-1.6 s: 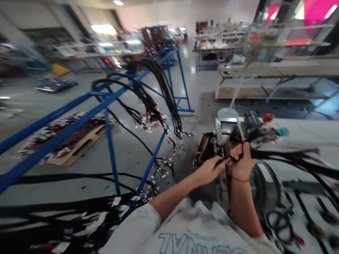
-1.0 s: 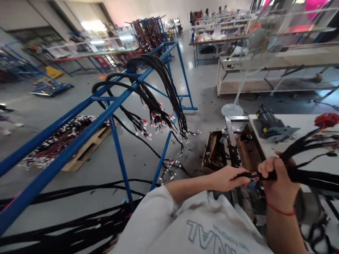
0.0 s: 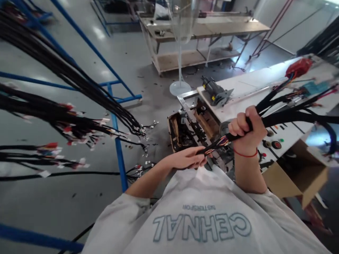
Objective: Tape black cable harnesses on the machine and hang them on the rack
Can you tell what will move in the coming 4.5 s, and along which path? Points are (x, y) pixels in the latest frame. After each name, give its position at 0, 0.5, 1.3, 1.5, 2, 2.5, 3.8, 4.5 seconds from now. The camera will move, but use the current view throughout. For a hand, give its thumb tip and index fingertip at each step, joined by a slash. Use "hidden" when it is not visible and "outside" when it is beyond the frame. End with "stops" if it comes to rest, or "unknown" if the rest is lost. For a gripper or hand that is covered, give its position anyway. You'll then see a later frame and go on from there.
black cable harness: (233, 135) (229, 152) (250, 126) (245, 125) (245, 129) (251, 137) (267, 150) (269, 156)
left hand: (208, 157)/(210, 160) (215, 148)/(214, 172) (249, 128)/(244, 138) (243, 128)/(238, 139) (242, 137)/(241, 135) (235, 153)/(230, 157) (235, 149)/(240, 160) (268, 153)/(256, 172)
right hand: (251, 108)/(250, 122) (241, 130)/(240, 145) unknown

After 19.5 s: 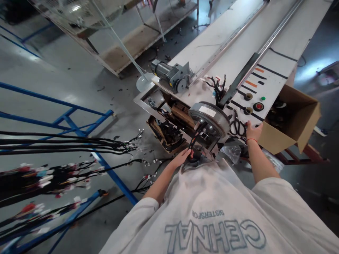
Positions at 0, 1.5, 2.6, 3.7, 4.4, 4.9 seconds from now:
black cable harness: (199, 133) (194, 142) (202, 136) (229, 104) (232, 102) (229, 101)
left hand: (193, 149)/(193, 155) (187, 160)/(186, 164) (198, 154)/(194, 155) (182, 162)/(182, 164) (194, 143)/(194, 148) unknown

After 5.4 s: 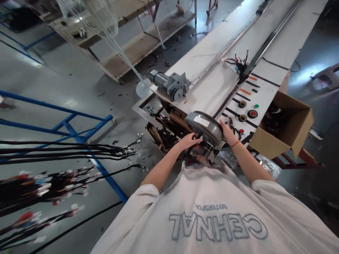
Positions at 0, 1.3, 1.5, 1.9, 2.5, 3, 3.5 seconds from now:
large black scissors: (232, 127) (224, 168) (229, 164) (233, 154) (211, 160) (192, 147) (229, 136)
left hand: (203, 140)/(199, 140) (169, 129)/(169, 129) (164, 133)/(165, 134) (209, 152)/(199, 127) (188, 133)/(188, 133) (187, 132)/(187, 131) (185, 137)/(182, 139)

